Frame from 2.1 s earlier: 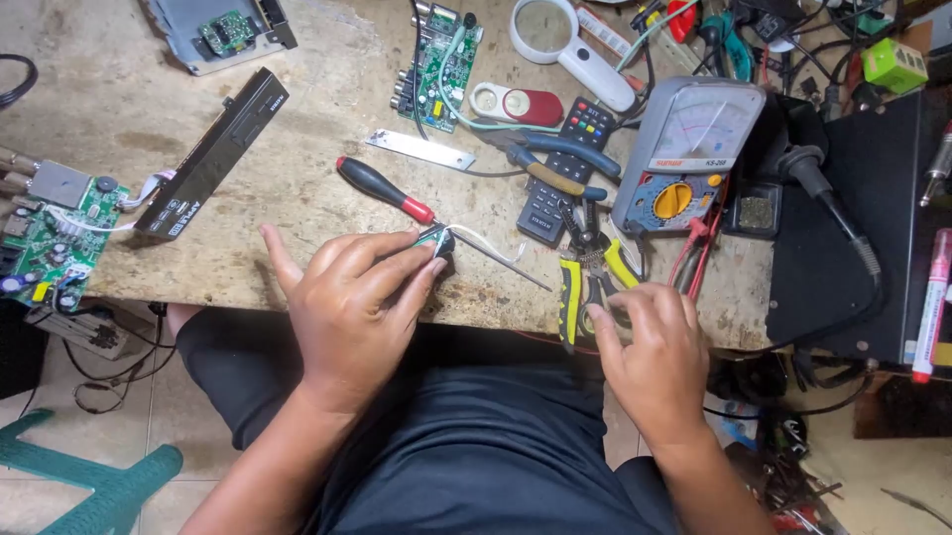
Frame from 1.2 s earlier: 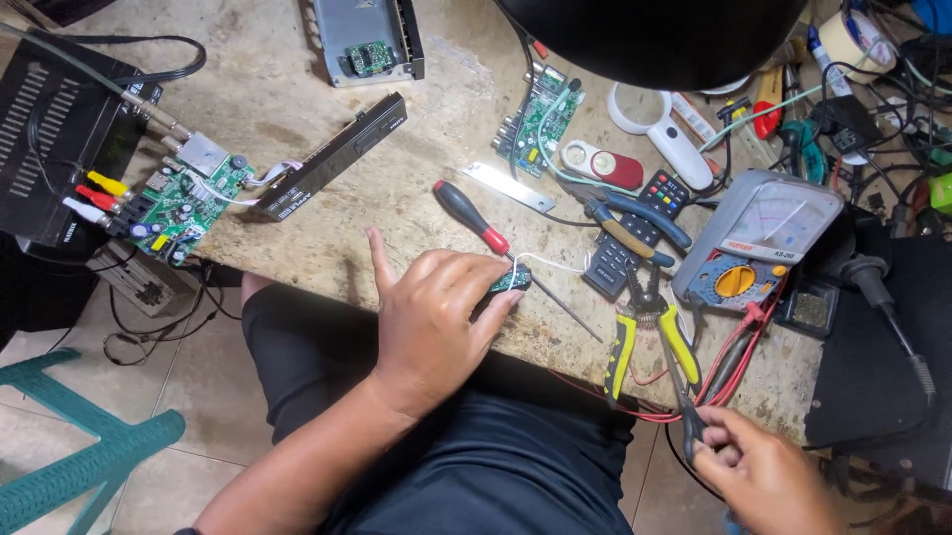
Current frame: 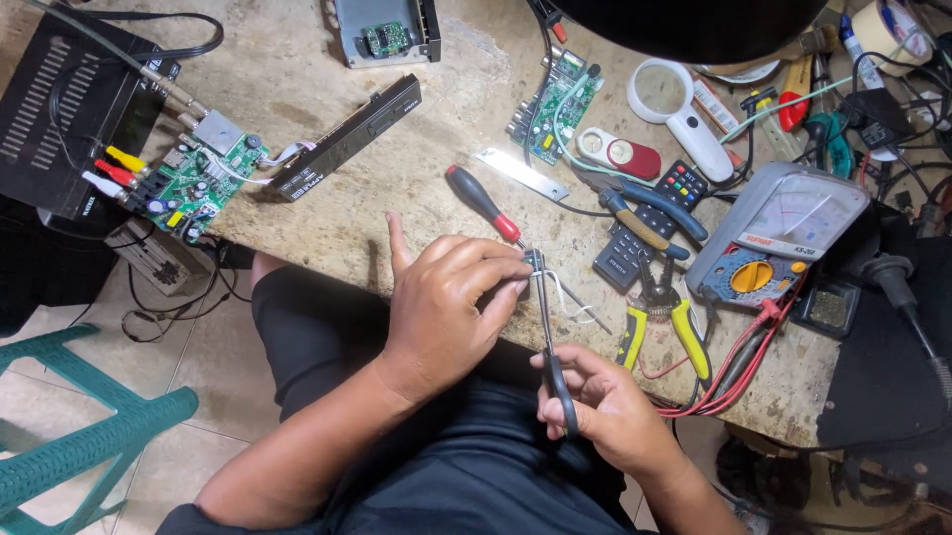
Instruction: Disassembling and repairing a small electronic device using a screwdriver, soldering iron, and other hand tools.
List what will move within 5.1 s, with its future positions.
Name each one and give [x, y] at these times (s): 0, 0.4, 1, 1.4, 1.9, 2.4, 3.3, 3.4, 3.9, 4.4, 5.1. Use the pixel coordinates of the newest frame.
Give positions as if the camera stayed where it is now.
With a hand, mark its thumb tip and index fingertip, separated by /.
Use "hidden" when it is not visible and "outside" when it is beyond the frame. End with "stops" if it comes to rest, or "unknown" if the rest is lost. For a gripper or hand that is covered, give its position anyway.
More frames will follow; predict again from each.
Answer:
scissors with black and yellow handles: [552, 354] [548, 329] [547, 322] [610, 317] [763, 362] [675, 342] stops
left hand: [524, 283]/[527, 278] [526, 287]/[529, 286] [524, 284]/[529, 280] [526, 285]/[526, 281] [522, 290]/[528, 285] [524, 288]/[525, 285] [528, 289]/[528, 281] [530, 289]/[527, 279] [530, 287]/[526, 277] [529, 300]/[520, 288] [531, 294]/[524, 299]
right hand: [543, 408]/[532, 366] [541, 380]/[535, 341] [537, 371]/[534, 339] [588, 372]/[620, 326] [763, 422]/[760, 414] [685, 399]/[681, 403] [542, 281]/[534, 282] [542, 279]/[532, 280] [537, 281]/[529, 283] [538, 289]/[526, 293] [542, 296]/[525, 293]

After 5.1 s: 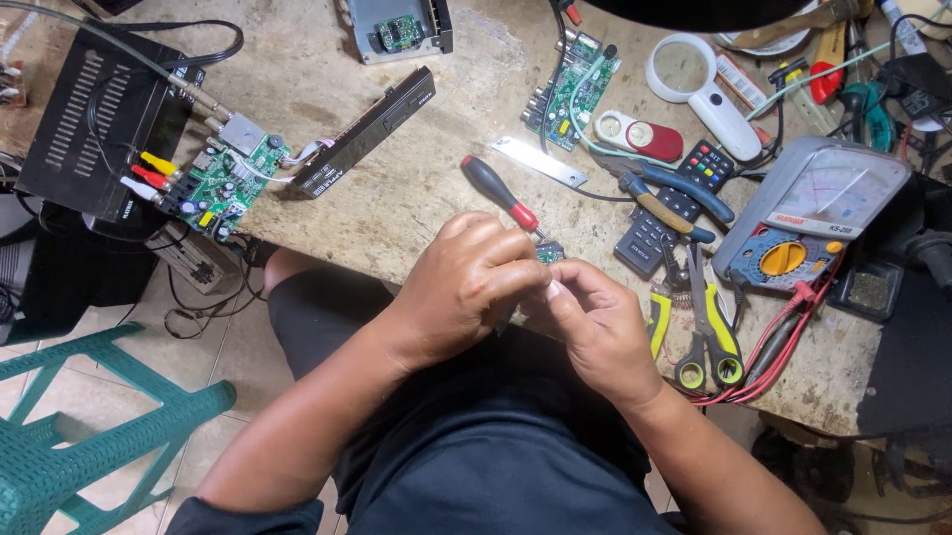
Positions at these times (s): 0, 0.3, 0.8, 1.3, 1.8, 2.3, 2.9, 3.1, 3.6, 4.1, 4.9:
small black device with exposed circuit board: [546, 254] [547, 251] [526, 258] [507, 265] stops
left hand: [542, 282]/[536, 287] [543, 282]/[538, 277] [532, 295]/[519, 252] [504, 284]/[486, 254] [497, 285]/[500, 280] [500, 277]/[500, 277] [498, 279]/[502, 264] [499, 278]/[503, 259] [499, 280]/[502, 263] [499, 279]/[502, 262] [497, 288]/[497, 235]
right hand: [556, 284]/[539, 282] [559, 283]/[544, 282] [562, 280]/[552, 279] [570, 276]/[572, 254] [547, 278]/[562, 244] [544, 279]/[559, 245] [555, 282]/[583, 232] [551, 282]/[581, 233] [553, 282]/[581, 234] [553, 282]/[581, 234] [530, 318]/[570, 279]

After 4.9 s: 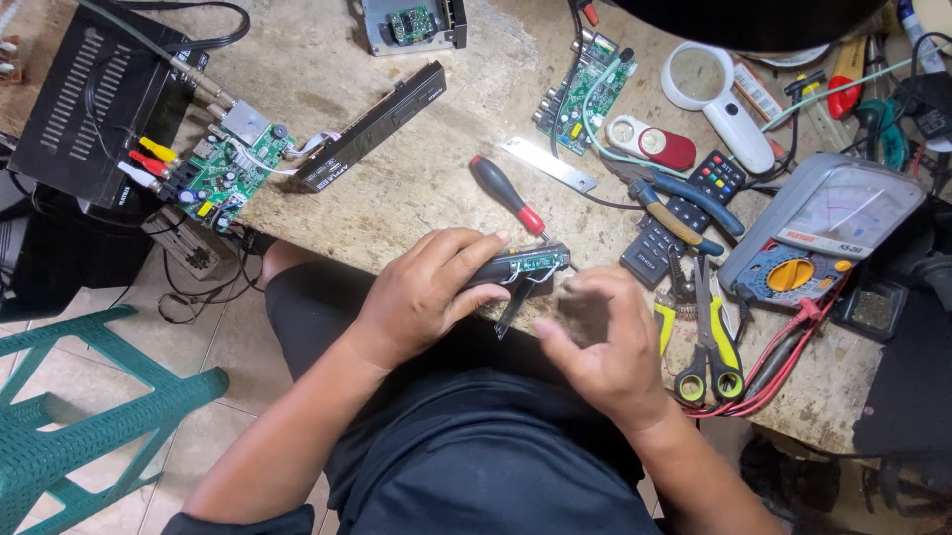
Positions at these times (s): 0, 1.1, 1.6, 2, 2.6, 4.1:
small black device with exposed circuit board: [516, 267] [459, 261] [472, 260] [472, 250] [505, 236] [505, 236]
short white wire piece: hidden hidden [590, 286] [590, 286] [596, 299] [602, 316]
left hand: [504, 290]/[507, 236] [461, 257]/[438, 219] [470, 232]/[455, 203] [445, 223]/[428, 200] [533, 281]/[529, 258] [603, 332]/[603, 321]
right hand: [535, 322]/[579, 285] [526, 279]/[528, 273] [486, 306]/[491, 297] [654, 284]/[657, 272] [625, 300]/[630, 293] [605, 313]/[628, 289]

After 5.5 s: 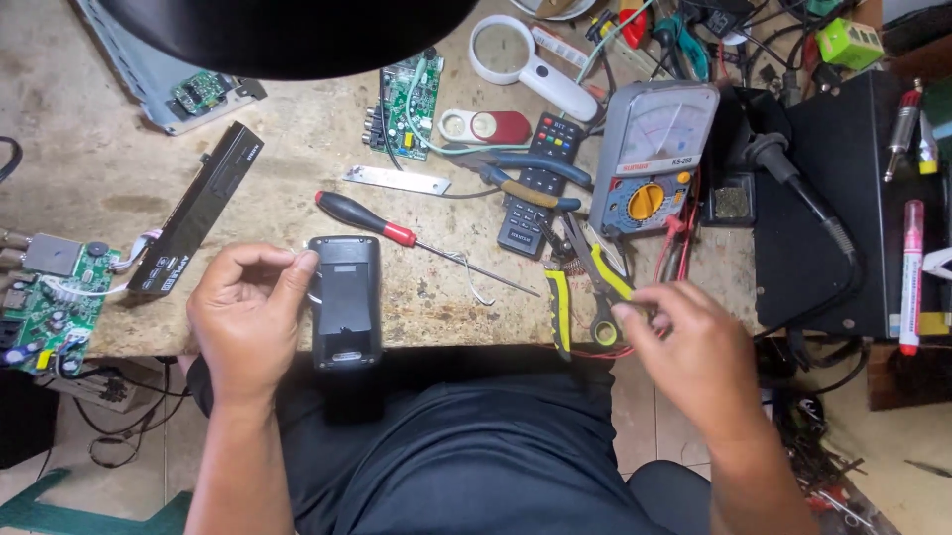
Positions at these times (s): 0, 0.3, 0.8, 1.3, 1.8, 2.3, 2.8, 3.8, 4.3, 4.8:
small black device with exposed circuit board: [345, 302] [339, 302] [327, 304] [317, 309] [287, 319] [272, 327] [253, 338] [249, 357] [241, 366] [242, 361]
scissors with black and yellow handles: [601, 290] [595, 284] [595, 285] [483, 293] [431, 262] stops
yellow-handled wire stripper: [577, 273] [577, 273] [577, 273] [577, 273] [577, 273] [567, 269] [640, 255] [269, 194] [281, 199] [276, 201]
right hand: [626, 313]/[634, 298] [599, 324]/[612, 299] [600, 301]/[610, 279] [523, 294]/[542, 276] [551, 332]/[573, 320] [559, 319]/[576, 324] [680, 300]/[638, 253] [309, 246]/[309, 232] [317, 239]/[313, 224] [316, 248]/[307, 232]

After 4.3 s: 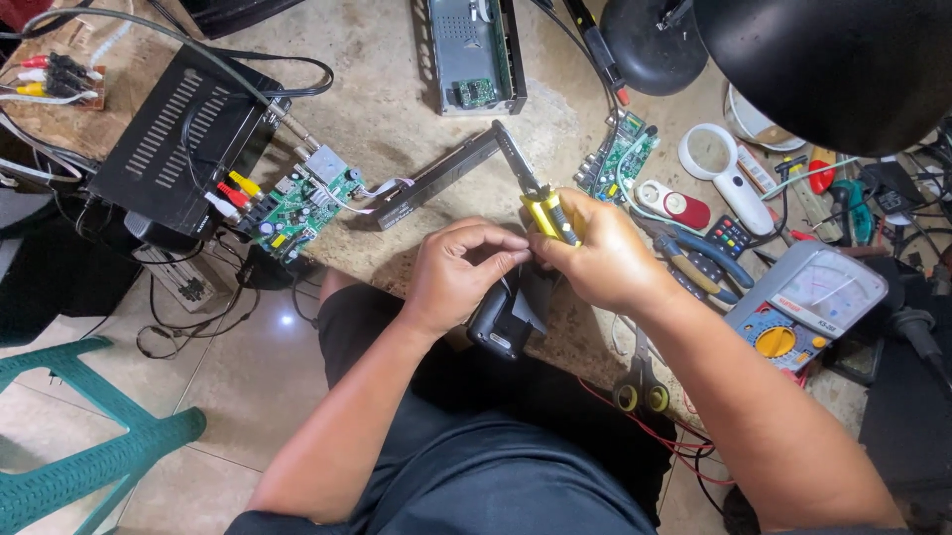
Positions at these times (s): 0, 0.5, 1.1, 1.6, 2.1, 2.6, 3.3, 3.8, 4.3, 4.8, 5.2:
small black device with exposed circuit board: [506, 312] [510, 310] [527, 297] [524, 311] stops
yellow-handled wire stripper: [540, 198] [548, 199] [596, 291] [581, 312] stops
left hand: [531, 252]/[529, 241] [527, 255]/[527, 242] [534, 269]/[537, 256] [540, 263]/[543, 258] stops
right hand: [530, 239]/[530, 226] [535, 245]/[530, 230] [625, 285]/[577, 331] [604, 318]/[566, 338] [594, 326]/[566, 337] [584, 331]/[564, 320] [581, 334]/[581, 299] [605, 321]/[571, 350] [589, 334]/[570, 352] [584, 335]/[579, 302] [582, 338]/[579, 304]

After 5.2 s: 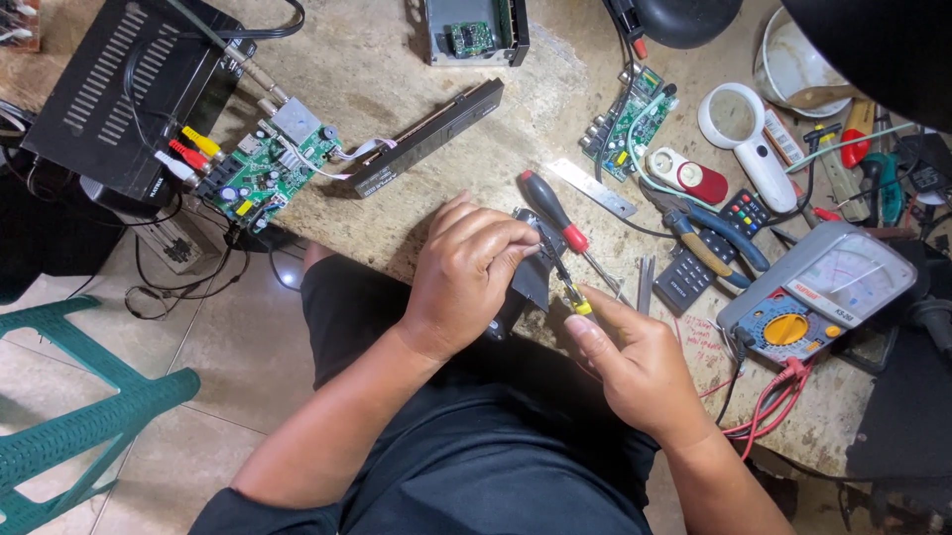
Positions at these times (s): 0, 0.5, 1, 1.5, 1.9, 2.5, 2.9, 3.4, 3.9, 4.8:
small black device with exposed circuit board: [518, 293] [526, 287] [511, 275] [518, 281] [516, 285] [516, 286] [519, 286] [520, 285] [521, 285] [513, 279]
yellow-handled wire stripper: [573, 294] [581, 291] [809, 230] [590, 289] [581, 291] [576, 292] [576, 286] [578, 284] [580, 283] [721, 101]
left hand: [537, 243]/[537, 239] [536, 241]/[535, 241] [505, 228]/[506, 233] [529, 233]/[534, 222] [525, 233]/[537, 226] [523, 234]/[535, 227] [525, 233]/[534, 227] [526, 234]/[532, 228] [525, 236]/[532, 229] [512, 227]/[509, 228]
right hand: [577, 322]/[575, 284] [570, 320]/[596, 276] [789, 265]/[778, 299] [606, 307]/[604, 342] [593, 303]/[592, 335] [579, 309]/[579, 337] [560, 307]/[584, 316] [559, 310]/[586, 316] [562, 315]/[594, 319] [689, 129]/[728, 123]

